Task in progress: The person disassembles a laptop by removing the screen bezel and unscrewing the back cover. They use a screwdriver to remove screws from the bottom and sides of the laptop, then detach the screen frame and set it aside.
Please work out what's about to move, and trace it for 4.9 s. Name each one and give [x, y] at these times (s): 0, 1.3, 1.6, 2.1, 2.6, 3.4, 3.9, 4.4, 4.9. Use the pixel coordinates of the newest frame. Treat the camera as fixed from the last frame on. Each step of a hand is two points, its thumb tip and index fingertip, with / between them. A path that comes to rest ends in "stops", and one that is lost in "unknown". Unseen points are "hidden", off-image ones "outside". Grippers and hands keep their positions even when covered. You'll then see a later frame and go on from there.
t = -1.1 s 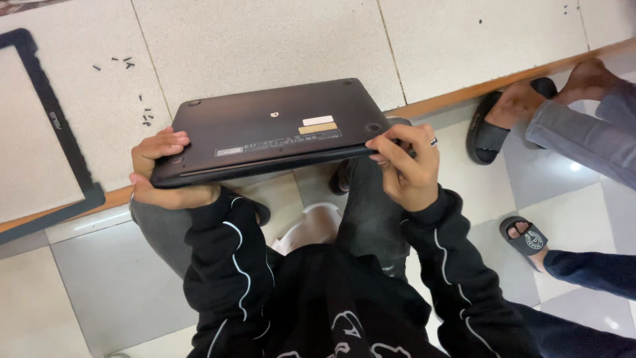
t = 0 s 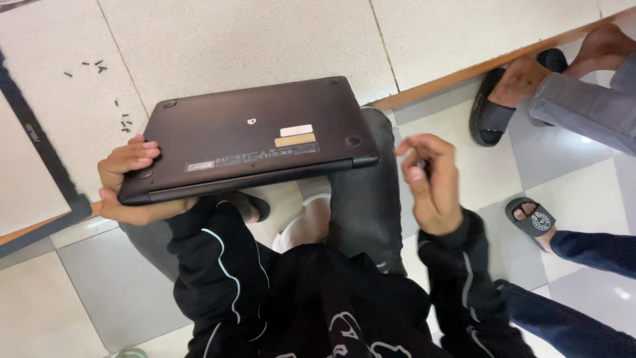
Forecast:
black laptop: [250, 136] [242, 142] [242, 143] [245, 145] [254, 162] [253, 156] [249, 153] [238, 167] [301, 165]
teal-handled screwdriver: [421, 166] [387, 158] [387, 157] [396, 167] [402, 182] [404, 189] [486, 156] [397, 141] [434, 86]
left hand: [100, 197]/[142, 167] [95, 199]/[140, 170] [98, 198]/[141, 170] [113, 202]/[153, 174] [140, 209]/[166, 179] [115, 206]/[155, 179] [114, 206]/[150, 178] [81, 197]/[116, 182] [184, 167]/[202, 149]
right hand: [413, 168]/[412, 143] [417, 153]/[376, 158] [413, 151]/[375, 158] [392, 163]/[385, 176] [400, 185]/[384, 168] [403, 196]/[406, 191] [497, 163]/[476, 173] [367, 154]/[393, 133] [445, 126]/[408, 93]

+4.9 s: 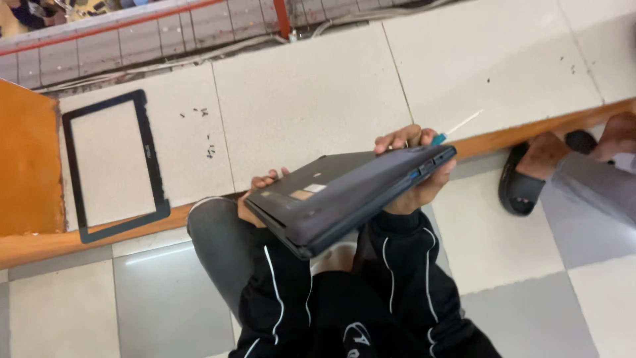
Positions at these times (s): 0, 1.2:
black laptop: [338, 194] [342, 150]
teal-handled screwdriver: [443, 136] [430, 141]
left hand: [244, 191]/[261, 178] [340, 232]/[361, 199]
right hand: [453, 165]/[424, 141] [436, 145]/[416, 148]

